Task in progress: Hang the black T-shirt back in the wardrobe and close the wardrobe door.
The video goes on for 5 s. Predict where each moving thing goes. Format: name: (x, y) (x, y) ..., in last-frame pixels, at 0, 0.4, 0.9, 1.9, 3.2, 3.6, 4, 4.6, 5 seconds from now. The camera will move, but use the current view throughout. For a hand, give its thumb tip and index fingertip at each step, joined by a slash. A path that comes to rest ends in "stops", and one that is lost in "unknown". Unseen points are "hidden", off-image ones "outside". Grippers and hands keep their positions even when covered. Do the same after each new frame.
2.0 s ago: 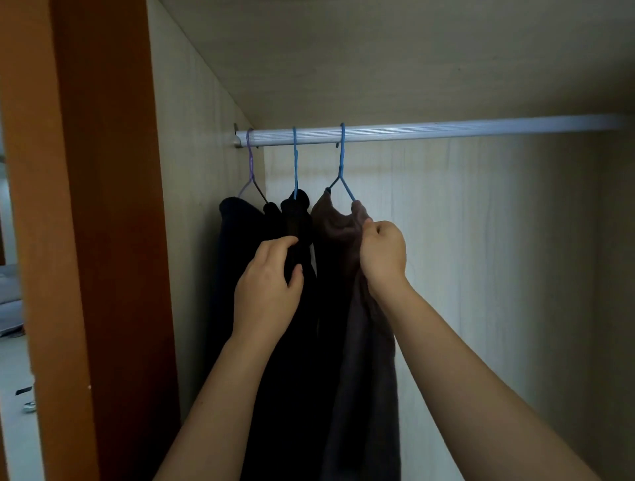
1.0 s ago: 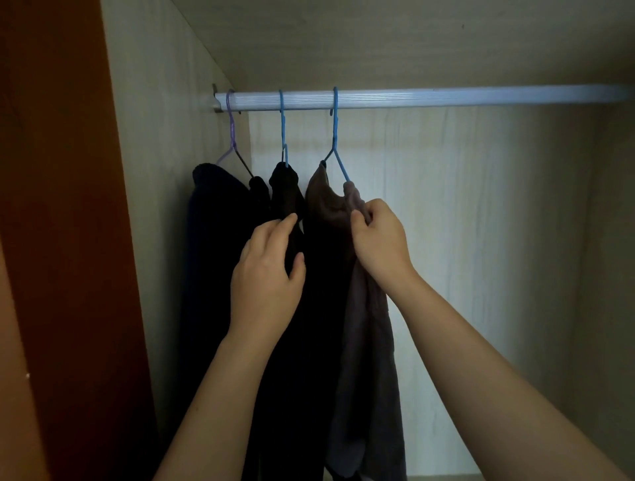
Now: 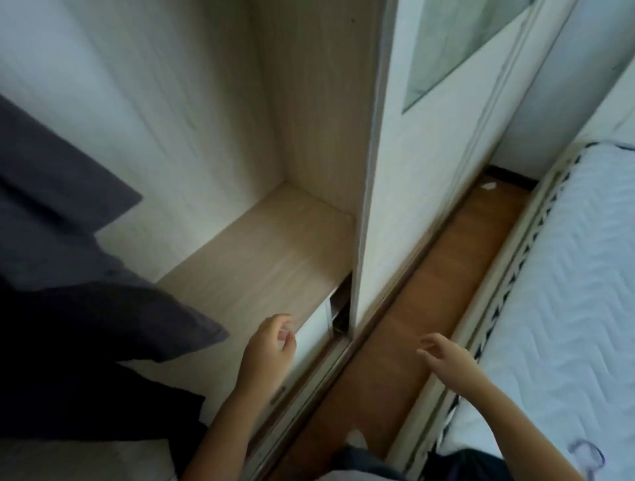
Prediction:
black T-shirt on purple hanger: (471, 468) (471, 468) (471, 468) (471, 468) outside outside outside (440, 348) (321, 217)
left hand: (291, 330)/(293, 317) (312, 367)/(319, 364) (320, 375)/(325, 379) (524, 450)/(530, 452) outside outside (536, 477)/(532, 472) (412, 247)/(408, 250) (281, 146)/(280, 141)
right hand: (414, 351)/(416, 341) outside outside outside outside outside outside outside (490, 185)/(501, 204)

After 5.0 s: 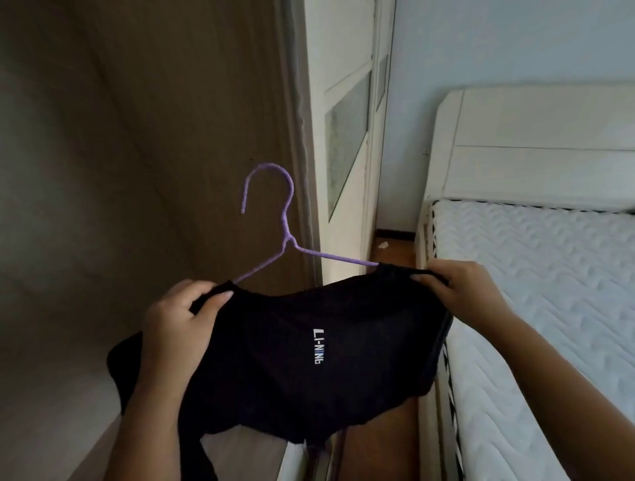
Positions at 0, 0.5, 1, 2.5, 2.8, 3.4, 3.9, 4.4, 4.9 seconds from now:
black T-shirt on purple hanger: (303, 362) (235, 328) (142, 292) hidden hidden hidden hidden hidden hidden
white sliding wardrobe door: (342, 159) (342, 159) (342, 159) (342, 159) (342, 159) (342, 159) (342, 159) (355, 123) (361, 130)
left hand: (225, 292)/(221, 287) (43, 244)/(34, 231) outside unknown
right hand: (414, 273)/(428, 285) (284, 201)/(303, 220) (128, 121)/(135, 156) unknown

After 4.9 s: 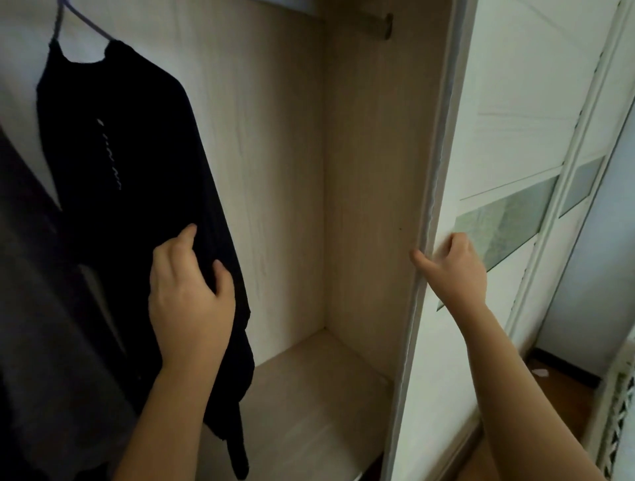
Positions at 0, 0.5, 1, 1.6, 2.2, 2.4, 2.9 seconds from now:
white sliding wardrobe door: (501, 233) (451, 261) (326, 326) (40, 397) outside outside outside
left hand: (215, 261)/(192, 224) (140, 339)/(136, 309) outside unknown
right hand: (413, 249)/(445, 251) (343, 275)/(386, 279) (151, 379)/(245, 355) outside unknown

